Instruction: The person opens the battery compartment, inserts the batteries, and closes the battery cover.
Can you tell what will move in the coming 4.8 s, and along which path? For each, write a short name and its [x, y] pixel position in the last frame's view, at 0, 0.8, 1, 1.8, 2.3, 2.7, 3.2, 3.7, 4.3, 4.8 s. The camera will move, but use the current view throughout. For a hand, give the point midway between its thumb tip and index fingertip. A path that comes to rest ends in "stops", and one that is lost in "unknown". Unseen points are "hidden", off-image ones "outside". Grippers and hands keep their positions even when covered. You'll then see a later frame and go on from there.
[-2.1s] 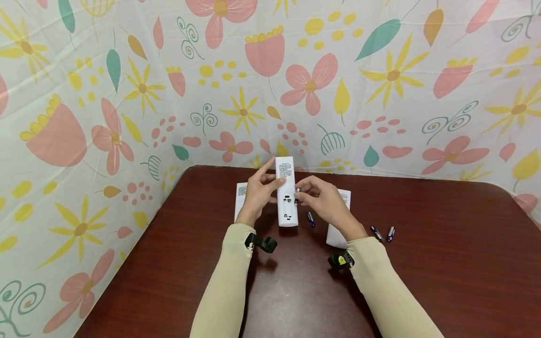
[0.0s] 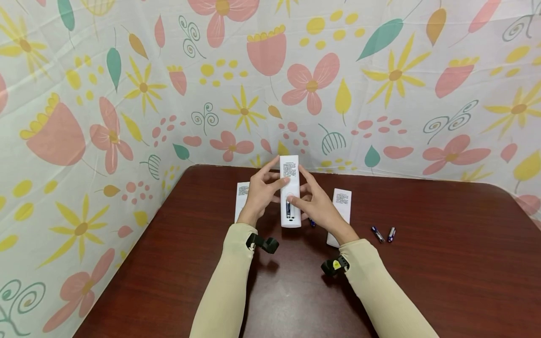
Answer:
right hand: [302, 180] [303, 180] [304, 180] [303, 181] [305, 181] [309, 188] [317, 206] [319, 219] [317, 220] [316, 215]

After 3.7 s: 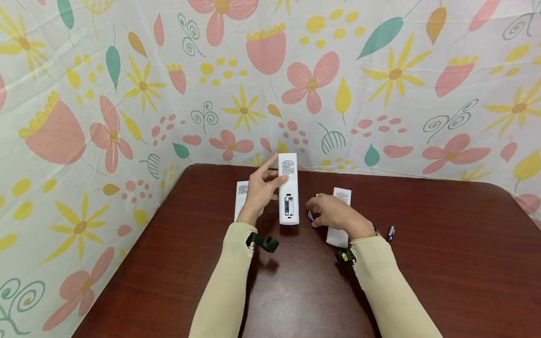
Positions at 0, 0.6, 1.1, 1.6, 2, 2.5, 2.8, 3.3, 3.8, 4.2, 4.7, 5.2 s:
blue and silver battery: [310, 217] [309, 217] [309, 215] [308, 207] [307, 201] [299, 202] [293, 206] stops
right hand: [318, 218] [316, 219] [316, 214] [315, 201] [313, 195] [306, 197] [300, 202] [298, 202] [299, 206] [299, 204] [300, 192] [300, 191]

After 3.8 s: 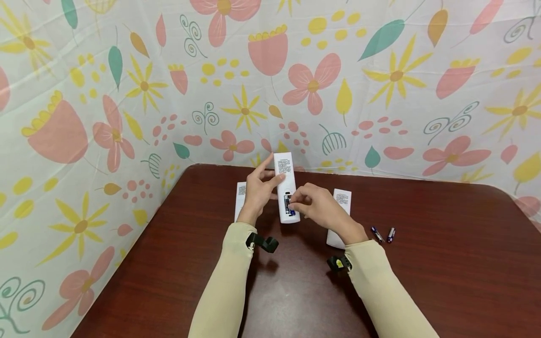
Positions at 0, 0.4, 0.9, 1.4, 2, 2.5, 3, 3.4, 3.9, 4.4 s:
right hand: [299, 207] [300, 204] [301, 193] [301, 192] [301, 191] [310, 183] [322, 198] [325, 200] [323, 201] [324, 195]

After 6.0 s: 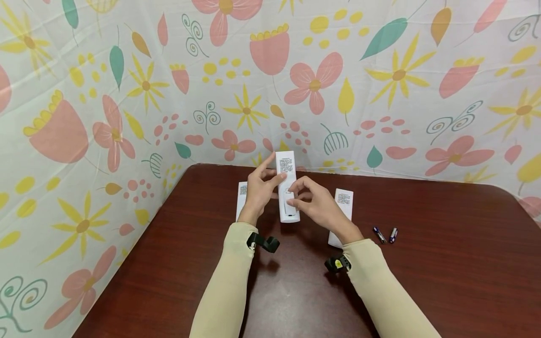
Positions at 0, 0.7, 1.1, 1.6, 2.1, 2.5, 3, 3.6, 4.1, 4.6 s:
white remote control: [287, 187] [287, 187] [288, 187] [288, 186] [290, 187] [291, 188] [292, 192] [293, 201] [294, 205] [293, 209]
white battery cover: [289, 203] [289, 205] [289, 205] [290, 204] [291, 205] [291, 206] [291, 210] [292, 217] [293, 222] [292, 224]
left hand: [289, 162] [288, 163] [289, 163] [290, 162] [293, 163] [293, 163] [295, 167] [297, 178] [297, 184] [297, 187]
right hand: [298, 197] [295, 199] [296, 198] [303, 181] [305, 179] [305, 179] [305, 182] [306, 192] [305, 199] [305, 203]

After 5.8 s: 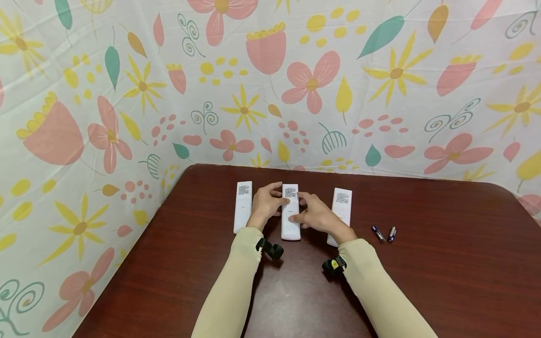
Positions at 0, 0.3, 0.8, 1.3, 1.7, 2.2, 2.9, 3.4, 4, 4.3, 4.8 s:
white battery cover: hidden hidden hidden hidden [339, 233] [339, 233] [340, 233] [340, 233] [340, 228] [338, 225] [337, 222]
left hand: [294, 191] [295, 191] [293, 183] [312, 179] [325, 183] [342, 189] [346, 195] [345, 197] [343, 190] [342, 185] [340, 178]
right hand: [303, 205] [303, 205] [303, 201] [318, 193] [336, 192] [364, 199] [357, 208] [356, 211] [352, 204] [352, 203] [347, 207]

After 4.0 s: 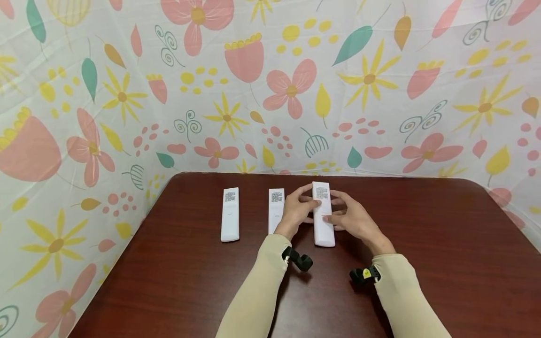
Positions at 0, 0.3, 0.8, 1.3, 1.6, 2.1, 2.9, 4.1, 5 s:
white remote control: [323, 214] [322, 209] [319, 205] [317, 205] [316, 204] [316, 204] [317, 205] [312, 200] [309, 199]
white battery cover: [324, 229] [322, 225] [320, 223] [318, 221] [317, 221] [317, 221] [317, 222] [315, 217] [325, 212]
left hand: [326, 192] [325, 187] [322, 180] [321, 178] [320, 177] [321, 177] [322, 179] [314, 175] [311, 174]
right hand: [335, 204] [335, 204] [330, 208] [328, 213] [327, 213] [328, 214] [328, 215] [325, 211] [335, 205]

